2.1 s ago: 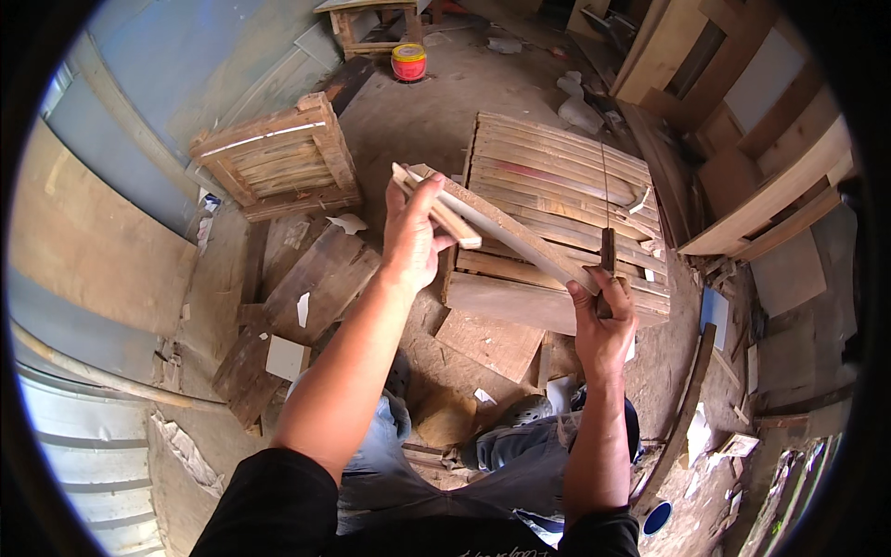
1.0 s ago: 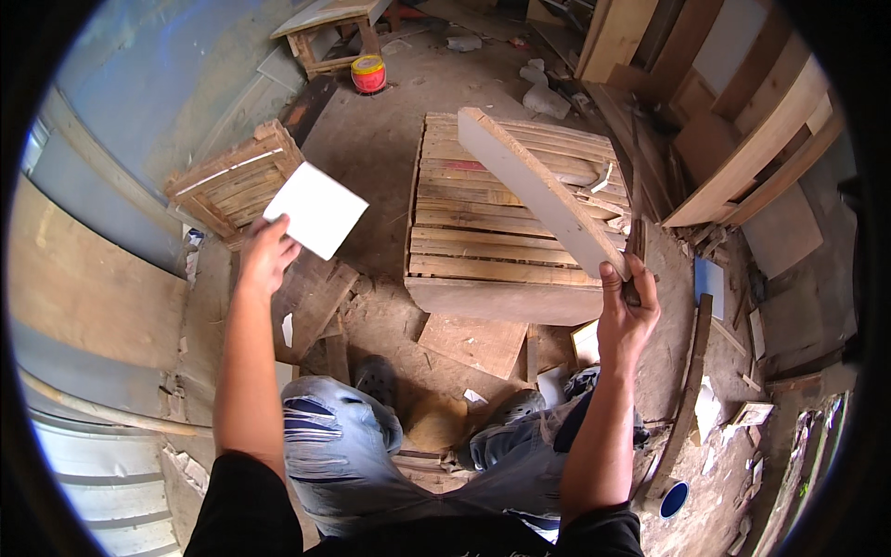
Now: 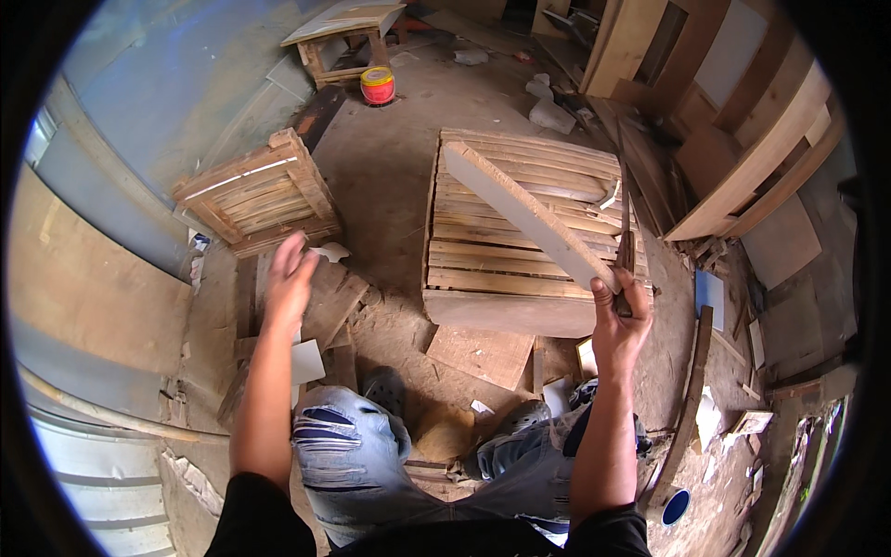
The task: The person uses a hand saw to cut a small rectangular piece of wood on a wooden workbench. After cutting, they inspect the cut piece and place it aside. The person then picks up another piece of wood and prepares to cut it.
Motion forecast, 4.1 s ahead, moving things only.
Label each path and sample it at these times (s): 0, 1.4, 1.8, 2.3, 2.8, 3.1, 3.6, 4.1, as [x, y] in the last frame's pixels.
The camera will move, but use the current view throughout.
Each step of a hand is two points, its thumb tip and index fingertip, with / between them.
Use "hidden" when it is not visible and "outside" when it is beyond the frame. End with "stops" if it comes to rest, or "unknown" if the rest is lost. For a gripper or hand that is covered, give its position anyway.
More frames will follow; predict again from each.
long white laminated board: [529, 216] [487, 236] [485, 239] [485, 241] [484, 241] [484, 241] [484, 245] [499, 166]
hand saw with wooden handle: [625, 209] [586, 201] [575, 206] [573, 208] [574, 208] [571, 209] [566, 211] [574, 150]
left hand: [311, 261]/[298, 241] [464, 222]/[404, 178] [460, 219]/[410, 186] [459, 219]/[412, 189] [459, 220]/[412, 191] [458, 221]/[407, 191] [458, 214]/[400, 190] [455, 117]/[432, 122]
right hand: [593, 282]/[607, 274] [563, 292]/[580, 278] stops

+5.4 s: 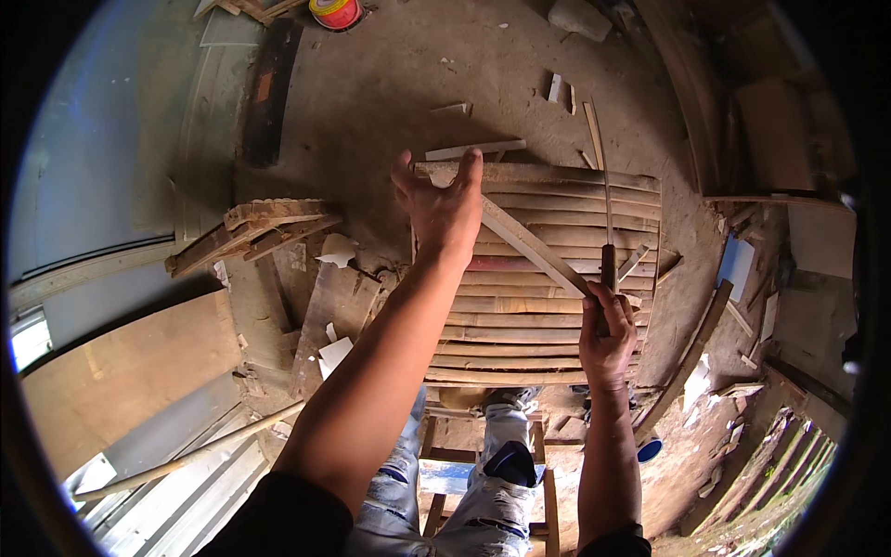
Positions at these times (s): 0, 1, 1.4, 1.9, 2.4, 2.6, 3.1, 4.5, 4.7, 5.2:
long white laminated board: [518, 237] [536, 254] [540, 253] [510, 253] [478, 281] [466, 246] [491, 263] [558, 320] [563, 319] [564, 315]
hand saw with wooden handle: [608, 223] [534, 270] [534, 266] [590, 279] [638, 324] [649, 313] [611, 295] hidden hidden hidden
left hand: [472, 159]/[404, 163] [458, 163]/[436, 160] [458, 166]/[430, 156] [447, 190]/[422, 181] [415, 280]/[413, 261] [408, 280]/[399, 252] [443, 310]/[440, 300] [386, 395]/[383, 389] [356, 378]/[358, 388] [351, 332]/[356, 362]
right hand: [589, 300]/[592, 285] [537, 391]/[569, 358] [536, 391]/[564, 359] [581, 414]/[604, 381] [614, 437]/[629, 412] [610, 428]/[612, 409] [579, 404]/[579, 388] [582, 334]/[570, 326] [584, 335]/[566, 321] [578, 329]/[560, 317]

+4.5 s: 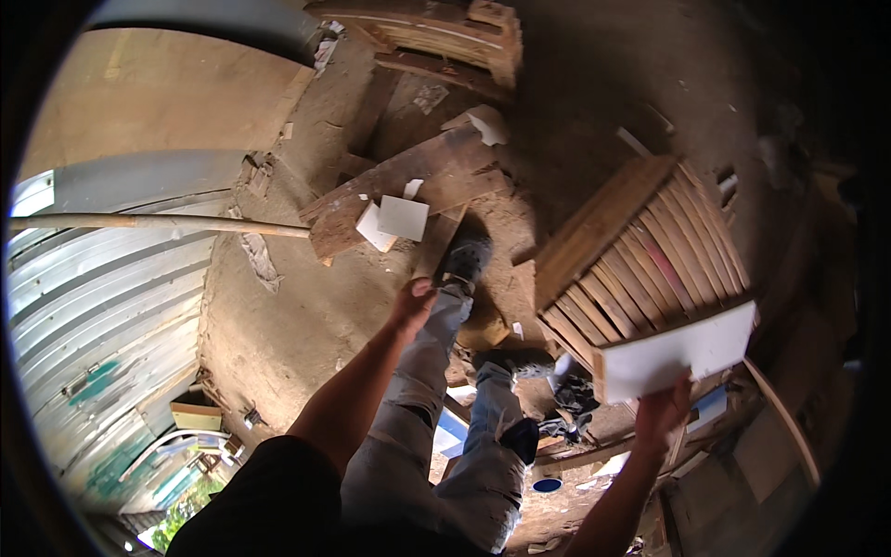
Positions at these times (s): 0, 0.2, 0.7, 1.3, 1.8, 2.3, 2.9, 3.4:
small white square wood piece: [402, 217] [402, 217] [404, 206] [656, 306] [665, 371] [655, 395] [657, 389] [656, 355]
long white laminated board: [678, 352] [679, 354] [679, 351] [669, 309] [691, 361] [678, 366] [675, 348] [680, 330]
left hand: [437, 291]/[431, 283] [400, 249]/[386, 258] [424, 202]/[398, 231] [611, 314]/[634, 329] [616, 339]/[632, 337] [652, 363]/[658, 354] [670, 381]/[662, 349] [675, 366]/[646, 316]
right hand: [688, 375]/[683, 363] [686, 377]/[682, 357] [685, 370]/[678, 351] [681, 325]/[677, 303] [693, 368]/[691, 348] [685, 360]/[681, 342] [675, 347]/[677, 325] [704, 341]/[692, 300]

